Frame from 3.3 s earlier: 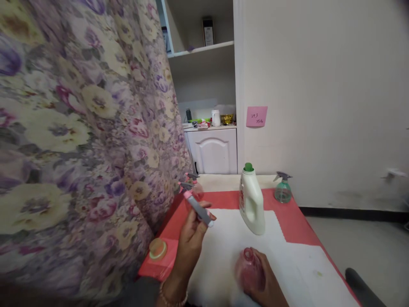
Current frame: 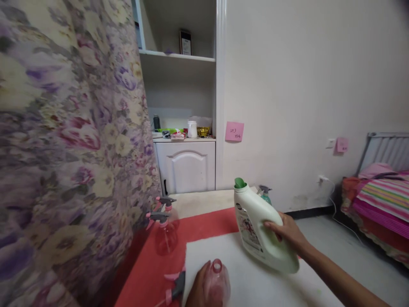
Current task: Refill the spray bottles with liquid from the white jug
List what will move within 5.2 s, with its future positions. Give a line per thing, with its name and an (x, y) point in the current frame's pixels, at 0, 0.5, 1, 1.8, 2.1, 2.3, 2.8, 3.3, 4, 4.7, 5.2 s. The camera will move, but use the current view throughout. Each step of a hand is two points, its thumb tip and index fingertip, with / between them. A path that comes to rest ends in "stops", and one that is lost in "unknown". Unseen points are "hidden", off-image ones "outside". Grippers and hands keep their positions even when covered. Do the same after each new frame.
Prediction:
clear pink spray bottle body: (218, 286) (218, 286) (218, 289) (217, 293) stops
white jug with green spout: (263, 229) (291, 268) (295, 273) (289, 266) (288, 265) (287, 265) (286, 260) stops
right hand: (265, 224)/(270, 226) (294, 263)/(277, 238) (292, 274)/(270, 249) (280, 265)/(258, 238) (278, 264)/(257, 238) (278, 264)/(257, 240) (278, 261)/(256, 239) stops

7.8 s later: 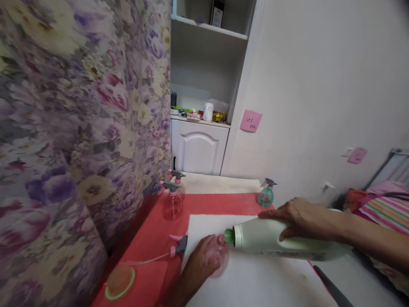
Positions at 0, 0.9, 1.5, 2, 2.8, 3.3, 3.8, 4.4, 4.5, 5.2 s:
white jug with green spout: (286, 239) (286, 239) (286, 240) (287, 240) (286, 240) (287, 240) (287, 241) (288, 242) (289, 245) (278, 237)
right hand: (279, 239)/(261, 218) (280, 238)/(262, 219) (280, 238)/(262, 219) (280, 239)/(261, 219) (280, 239)/(261, 218) (280, 239)/(262, 220) (281, 240)/(262, 220) (281, 240)/(262, 219) (282, 243)/(264, 219) (282, 219)/(278, 201)

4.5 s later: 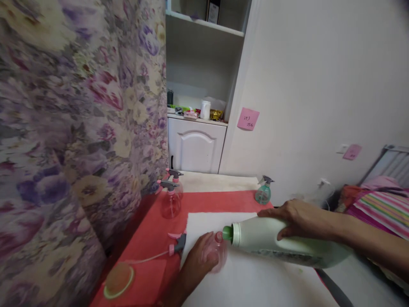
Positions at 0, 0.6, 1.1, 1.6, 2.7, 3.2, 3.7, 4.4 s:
gray and pink spray head with tube: (180, 244) (180, 244) (180, 244) (180, 244) (180, 244) (178, 244) (190, 235) (215, 214)
clear pink spray bottle body: (215, 252) (214, 250) (218, 247) (218, 250) (233, 255) stops
white jug with green spout: (284, 240) (274, 232) (244, 199) (238, 200) stops
left hand: (218, 257)/(216, 234) (218, 263)/(213, 235) (222, 254)/(216, 234) (220, 263)/(215, 236) (232, 270)/(223, 242) (182, 254)/(183, 250) unknown
right hand: (277, 238)/(260, 215) (278, 215)/(274, 198) (249, 201)/(261, 190) (249, 219)/(259, 205) (240, 272)/(243, 246) (245, 275)/(246, 254) stops

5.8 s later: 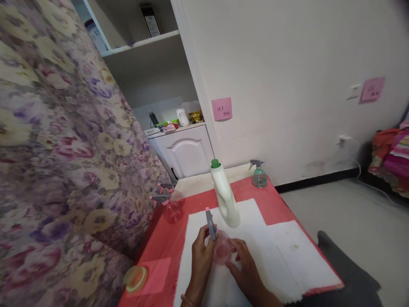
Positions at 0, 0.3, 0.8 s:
right hand: (232, 264)/(229, 242) (232, 263)/(229, 242) (222, 240)/(218, 228)

